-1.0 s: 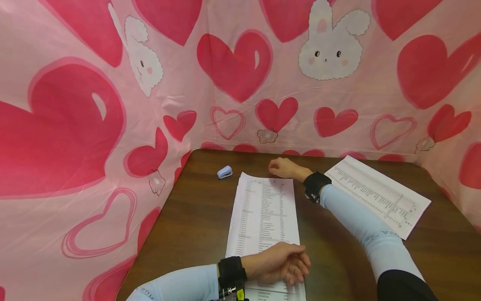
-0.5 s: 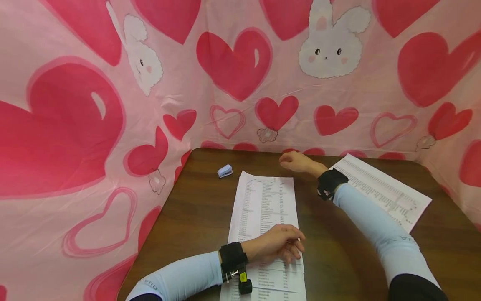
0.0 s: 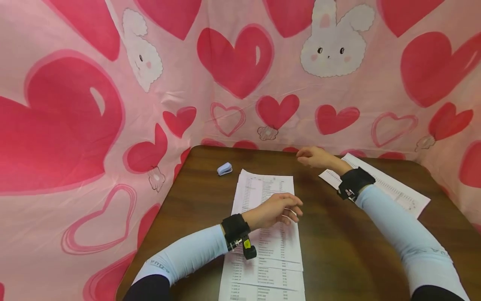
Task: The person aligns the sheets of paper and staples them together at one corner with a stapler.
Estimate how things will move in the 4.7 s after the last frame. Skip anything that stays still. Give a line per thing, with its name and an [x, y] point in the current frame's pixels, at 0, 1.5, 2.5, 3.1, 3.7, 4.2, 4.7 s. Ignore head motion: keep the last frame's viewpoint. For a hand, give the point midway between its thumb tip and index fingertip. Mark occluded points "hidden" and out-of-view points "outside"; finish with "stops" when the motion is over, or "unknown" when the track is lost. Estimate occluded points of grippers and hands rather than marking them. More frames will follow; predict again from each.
left hand: [298, 204] [306, 164] [307, 162] [310, 168] [316, 169] [318, 174] [316, 177]
right hand: [296, 160] [341, 168] [367, 181] [388, 202] [401, 218] [404, 225] [404, 227]

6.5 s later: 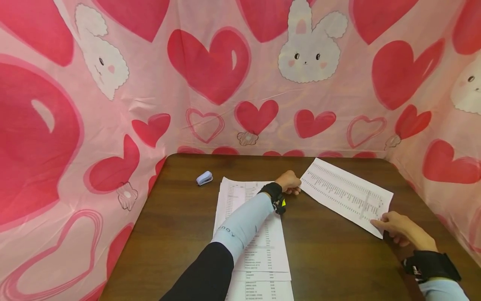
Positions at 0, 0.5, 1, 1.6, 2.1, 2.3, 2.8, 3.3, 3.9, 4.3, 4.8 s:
printed paper sheet: [346, 194] [346, 193] [345, 185] [342, 185] [344, 182] [344, 180] [342, 169] [336, 168] [324, 178] [318, 184] [317, 191]
left hand: [297, 186] [298, 186] [298, 182] [295, 181] [295, 185] [295, 187] [293, 184] [289, 174] [278, 171] [280, 175] [286, 176]
right hand: [376, 227] [378, 227] [382, 224] [381, 217] [383, 204] unknown

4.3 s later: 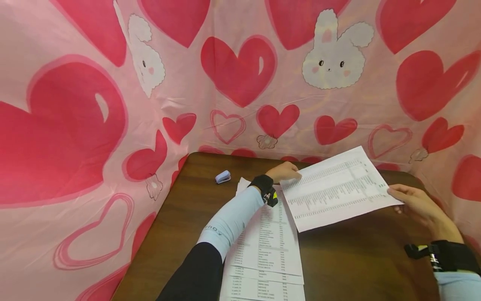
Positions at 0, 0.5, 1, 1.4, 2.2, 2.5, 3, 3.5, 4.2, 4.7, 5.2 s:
printed paper sheet: [337, 190] [335, 196] [332, 188] [330, 181] [319, 179] [314, 183] [303, 185] [289, 193] [279, 207] [272, 216] [267, 227]
left hand: [298, 178] [304, 179] [301, 174] [298, 171] [286, 176] [278, 181] [266, 185] [249, 198] [238, 215] [231, 225] [228, 235]
right hand: [387, 193] [383, 192] [383, 189] [371, 185] [355, 171] [348, 170] [335, 170] [317, 178] [304, 188] [296, 197] [291, 208]

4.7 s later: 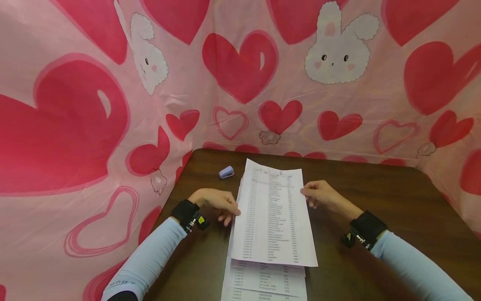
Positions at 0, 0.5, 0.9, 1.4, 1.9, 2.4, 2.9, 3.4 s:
printed paper sheet: [274, 212] [268, 223] [267, 225] [266, 225] [266, 225] [267, 224] [267, 216] [270, 203]
stack of printed papers: [265, 281] [265, 281] [265, 281] [265, 281] [265, 281] [267, 284] [265, 280] [272, 268]
left hand: [232, 220] [230, 230] [229, 235] [227, 232] [230, 214] [234, 216] [233, 212] [238, 198]
right hand: [298, 194] [293, 205] [290, 205] [292, 206] [301, 212] [298, 216] [297, 218] [295, 212]

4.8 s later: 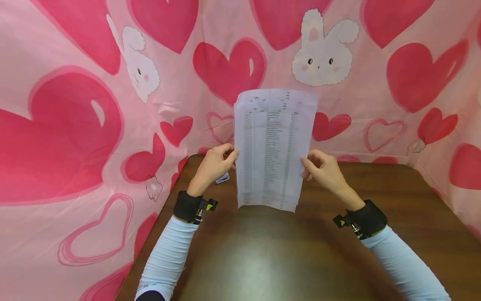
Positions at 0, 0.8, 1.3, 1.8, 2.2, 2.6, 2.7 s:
printed paper sheet: [272, 148] [272, 171] [273, 170] [272, 170] [272, 170] [273, 175] [274, 175]
stack of printed papers: [272, 150] [272, 171] [273, 170] [272, 170] [272, 170] [273, 175] [274, 175]
left hand: [235, 153] [237, 171] [237, 165] [236, 165] [234, 168] stops
right hand: [299, 161] [292, 177] [296, 175] [296, 177] [296, 182] [297, 187] [298, 185]

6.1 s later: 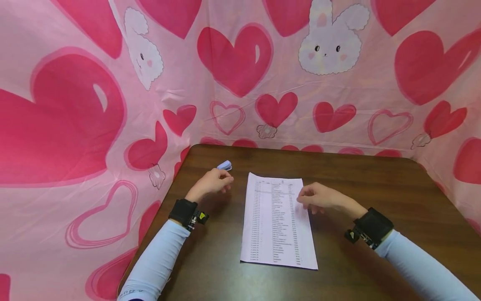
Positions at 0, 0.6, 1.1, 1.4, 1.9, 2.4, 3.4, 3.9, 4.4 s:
small light blue stapler: [225, 166] [225, 166] [225, 166] [225, 166] [225, 168] [224, 168] [235, 175] [239, 177] [240, 178]
left hand: [229, 183] [219, 165] [214, 158] [216, 163] [218, 168] [217, 170] [230, 177] [233, 179] [235, 178]
right hand: [296, 204] [256, 174] [234, 162] [229, 161] [224, 167] [221, 167] [234, 176] [243, 170] [249, 177]

